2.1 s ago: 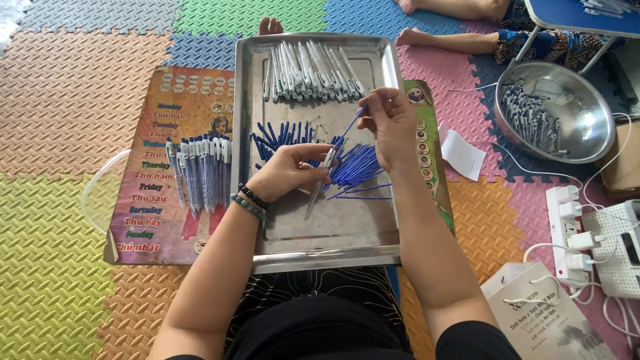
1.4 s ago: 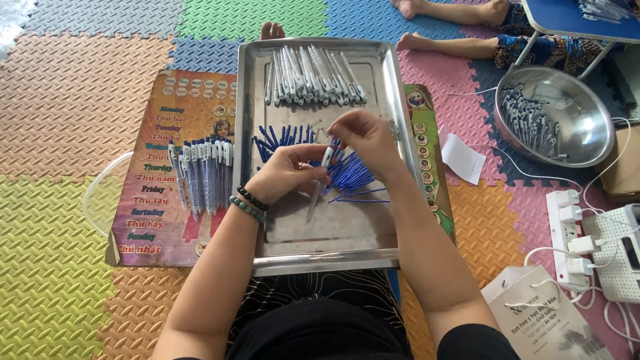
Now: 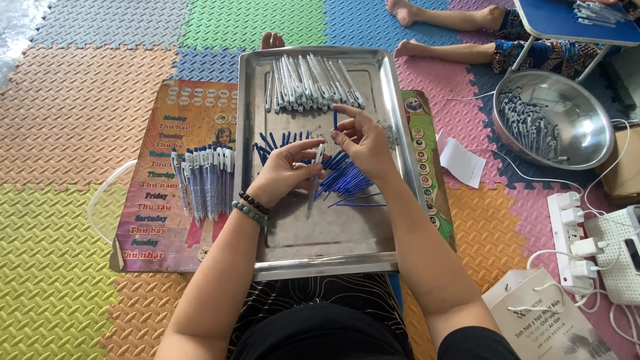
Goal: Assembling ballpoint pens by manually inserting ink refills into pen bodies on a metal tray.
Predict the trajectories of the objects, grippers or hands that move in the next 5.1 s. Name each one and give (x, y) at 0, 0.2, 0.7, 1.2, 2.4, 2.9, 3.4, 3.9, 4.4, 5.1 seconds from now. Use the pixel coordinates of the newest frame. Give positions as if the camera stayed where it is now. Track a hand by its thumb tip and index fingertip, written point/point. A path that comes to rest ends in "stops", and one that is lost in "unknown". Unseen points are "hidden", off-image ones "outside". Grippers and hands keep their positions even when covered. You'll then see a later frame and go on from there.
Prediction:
dark blue pen plunger: (335, 121) (336, 128) (333, 129) (331, 132) stops
right hand: (334, 134)/(337, 107) (334, 131)/(338, 109) (330, 132)/(338, 115) stops

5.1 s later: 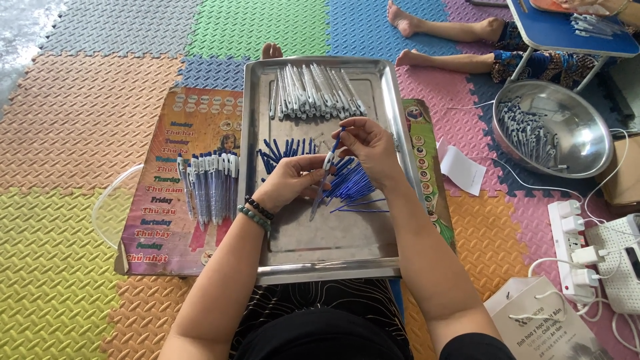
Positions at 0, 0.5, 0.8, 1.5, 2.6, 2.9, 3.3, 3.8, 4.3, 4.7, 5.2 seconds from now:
clear pen barrel with white clip: hidden hidden hidden hidden hidden hidden hidden hidden (268, 86) (330, 162) (328, 173)
left hand: (322, 174)/(328, 158) (322, 174)/(327, 157) (321, 172)/(326, 156) (319, 170)/(325, 155) (237, 163)/(234, 139) (260, 133)/(258, 115) (279, 118)/(280, 104) (266, 116)/(268, 110) (282, 90)/(271, 81) (328, 161)/(329, 147) (331, 167)/(333, 150)
right hand: (342, 133)/(342, 125) (336, 139)/(343, 134) (335, 137)/(337, 138) (330, 143)/(333, 148) (356, 159)/(357, 155) (356, 160)/(357, 158) (358, 149)/(358, 146) (356, 139)/(355, 141) (350, 133)/(357, 129) (351, 124)/(349, 123) (344, 134)/(342, 133)

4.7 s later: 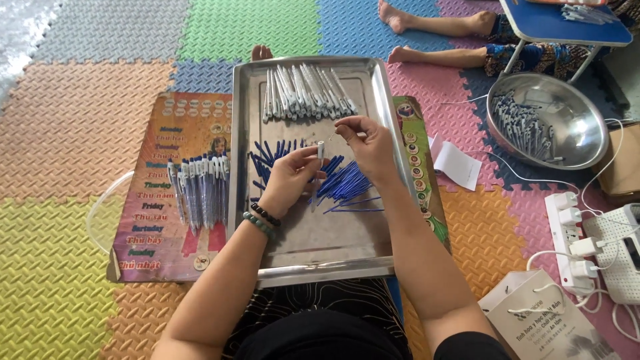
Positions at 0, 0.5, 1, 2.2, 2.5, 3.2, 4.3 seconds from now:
clear pen barrel with white clip: (319, 165) (318, 176) (314, 178) (308, 179) (314, 184) (314, 182) (304, 168)
thin blue ink refill: hidden hidden hidden (350, 136) (349, 135) (329, 147) hidden
left hand: (317, 164)/(318, 149) (320, 169)/(323, 152) (320, 172)/(322, 155) (308, 162)/(314, 148) (314, 172)/(322, 158) (315, 170)/(322, 155) (300, 154)/(302, 137)
right hand: (338, 126)/(337, 125) (331, 136)/(330, 135) (332, 138)/(330, 138) (368, 110)/(374, 104) (373, 109)/(378, 107) (333, 129)/(338, 127) (321, 164)/(320, 160)

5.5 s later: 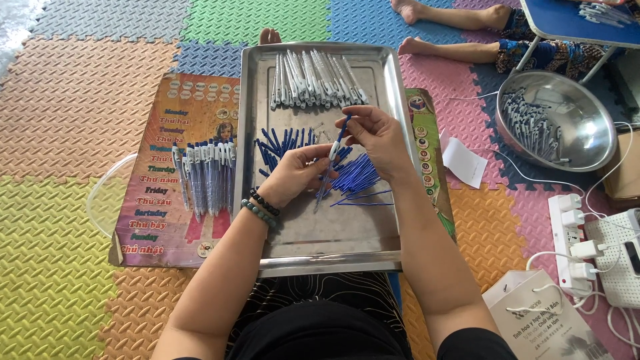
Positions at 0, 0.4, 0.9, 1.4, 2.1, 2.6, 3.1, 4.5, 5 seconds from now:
clear pen barrel with white clip: (327, 171) (327, 173) (324, 176) (322, 175) (321, 177) (310, 174) hidden hidden hidden
dark blue pen plunger: (343, 128) (344, 131) (340, 134) (336, 139) hidden hidden hidden hidden hidden
clear pen barrel with white clip: hidden hidden hidden hidden hidden hidden hidden (251, 86) (324, 165)
left hand: (327, 163)/(334, 146) (328, 164)/(335, 148) (326, 164)/(333, 148) (323, 161)/(329, 146) (323, 162)/(329, 148) (317, 151)/(316, 128) (228, 149)/(228, 126) (255, 82)/(255, 76) (319, 137)/(321, 122)
right hand: (348, 121)/(346, 110) (342, 125)/(348, 115) (341, 129)/(340, 122) (337, 133)/(336, 136) (337, 134)/(342, 143) (343, 134)/(343, 133) (343, 162)/(344, 159) (347, 144)/(340, 137) (344, 130)/(346, 123)

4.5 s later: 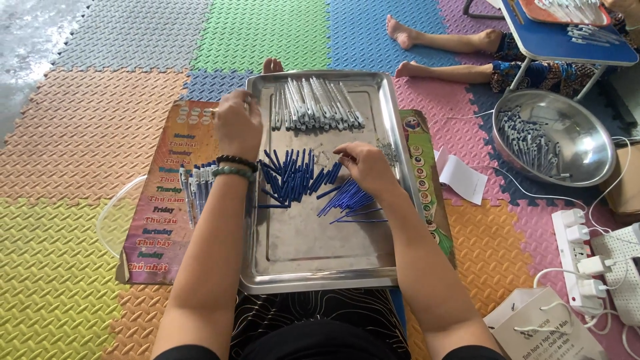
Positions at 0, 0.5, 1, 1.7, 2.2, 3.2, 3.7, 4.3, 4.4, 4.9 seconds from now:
clear pen barrel with white clip: (247, 108) (316, 182) (321, 187) (316, 192) (318, 190) (311, 184) stops
left hand: (251, 104)/(251, 99) (311, 155)/(313, 141) (323, 174)/(323, 160) (319, 170)/(321, 162) (322, 176)/(322, 159) (314, 168)/(312, 150) stops
right hand: (339, 160)/(332, 154) (334, 148)/(337, 141) (329, 153)/(331, 150) (328, 155)/(328, 156) (330, 152)/(331, 155) (319, 189)/(321, 180) (324, 187)/(321, 181) (323, 187)/(323, 183) (323, 186)/(323, 182) (358, 154)/(356, 147)

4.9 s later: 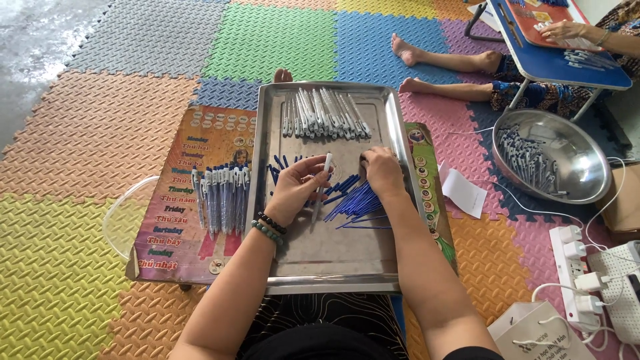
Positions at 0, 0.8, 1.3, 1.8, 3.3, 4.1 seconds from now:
clear pen barrel with white clip: (321, 189) (316, 185) (318, 188) (321, 188) (330, 207) (329, 200)
thin blue ink refill: hidden hidden hidden hidden (359, 165) (370, 146)
left hand: (325, 174)/(324, 157) (321, 167)/(317, 152) (323, 172)/(320, 156) (325, 175)/(320, 152) (338, 194)/(342, 171) (334, 185)/(337, 165)
right hand: (363, 161)/(361, 155) (355, 169)/(353, 168) (355, 208)/(352, 205) (353, 162)/(349, 138) (374, 139)/(377, 135) (385, 135)/(395, 118)

